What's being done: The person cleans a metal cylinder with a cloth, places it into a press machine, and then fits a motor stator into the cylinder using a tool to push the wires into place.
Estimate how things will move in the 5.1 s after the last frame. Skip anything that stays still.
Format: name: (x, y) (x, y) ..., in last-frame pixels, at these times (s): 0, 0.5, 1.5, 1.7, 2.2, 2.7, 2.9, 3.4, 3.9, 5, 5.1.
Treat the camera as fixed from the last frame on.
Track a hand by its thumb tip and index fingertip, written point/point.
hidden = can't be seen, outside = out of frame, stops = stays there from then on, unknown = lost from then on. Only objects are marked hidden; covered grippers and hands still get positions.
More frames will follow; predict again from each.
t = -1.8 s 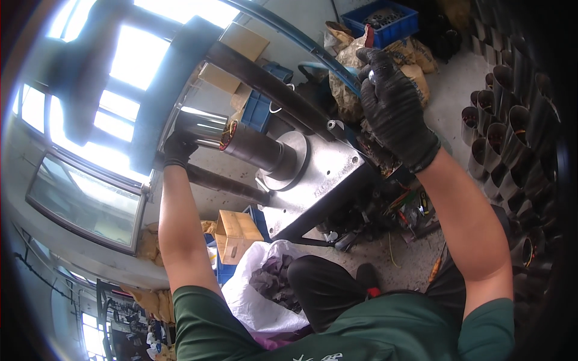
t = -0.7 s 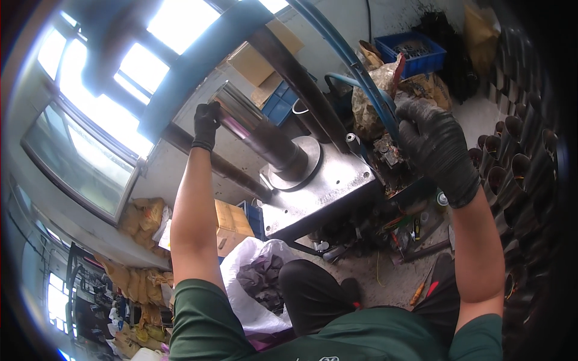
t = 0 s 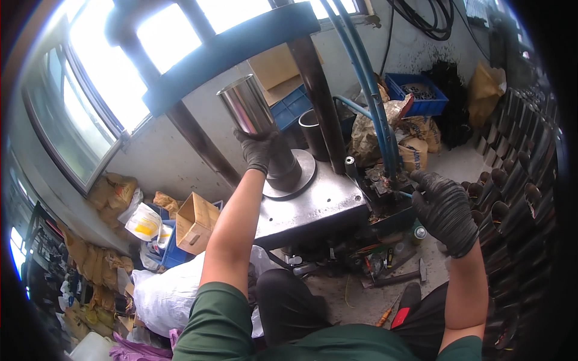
shiny steel cylinder sleeve: (247, 106) (246, 109) (233, 128) stops
long blue press lever: (405, 194) (407, 200) (418, 223) (417, 223) (416, 223) (415, 216) (417, 216) (410, 215) (417, 176) (416, 220) (415, 221)
left hand: (273, 132)/(237, 126) (274, 133)/(243, 129) (301, 183)/(278, 168) stops
right hand: (419, 194)/(415, 175) (421, 213)/(416, 195) (437, 274)/(441, 270) (437, 271)/(440, 266) (437, 270)/(439, 263) (444, 258)/(439, 252) (447, 256)/(444, 252) (443, 260)/(434, 249) (436, 121)/(429, 104) (441, 267)/(442, 265) (438, 268)/(441, 265)

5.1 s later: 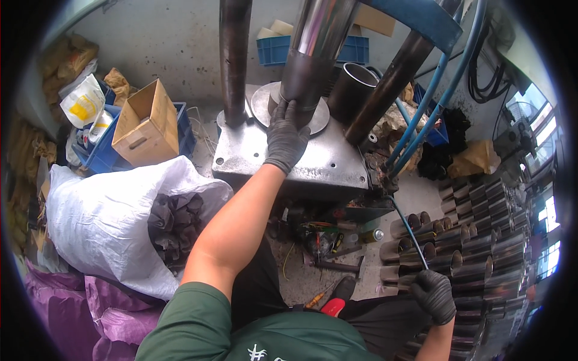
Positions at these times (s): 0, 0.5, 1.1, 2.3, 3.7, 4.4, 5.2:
long blue press lever: (410, 233) (410, 231) (410, 232) (412, 231) (412, 228) (413, 230) (434, 185)
left hand: (305, 129)/(291, 100) (305, 129)/(291, 99) (306, 129)/(292, 100) (304, 129)/(290, 100) (304, 129)/(292, 99) (304, 128)/(292, 98) (263, 142)/(242, 122)
right hand: (415, 284)/(417, 283) (416, 284)/(413, 278) (417, 285)/(416, 280) (423, 281)/(417, 274) (427, 276)/(420, 268) (429, 275)/(425, 273) (480, 144)/(477, 127)

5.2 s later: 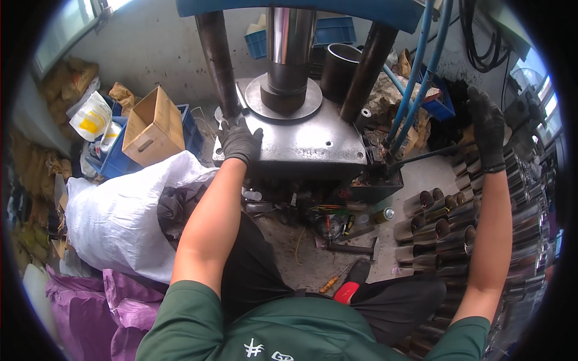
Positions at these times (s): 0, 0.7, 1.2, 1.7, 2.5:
long blue press lever: (433, 153) (436, 153) (440, 152) (430, 172) hidden
left hand: (260, 131)/(239, 115) (330, 170)/(331, 141) (352, 154)/(345, 129) (351, 209)/(359, 196) (309, 100)/(313, 97)
right hand: (477, 105)/(470, 87) (461, 96)/(463, 100) (460, 100)/(463, 105) (469, 151)/(472, 155) (271, 21)/(275, 13)

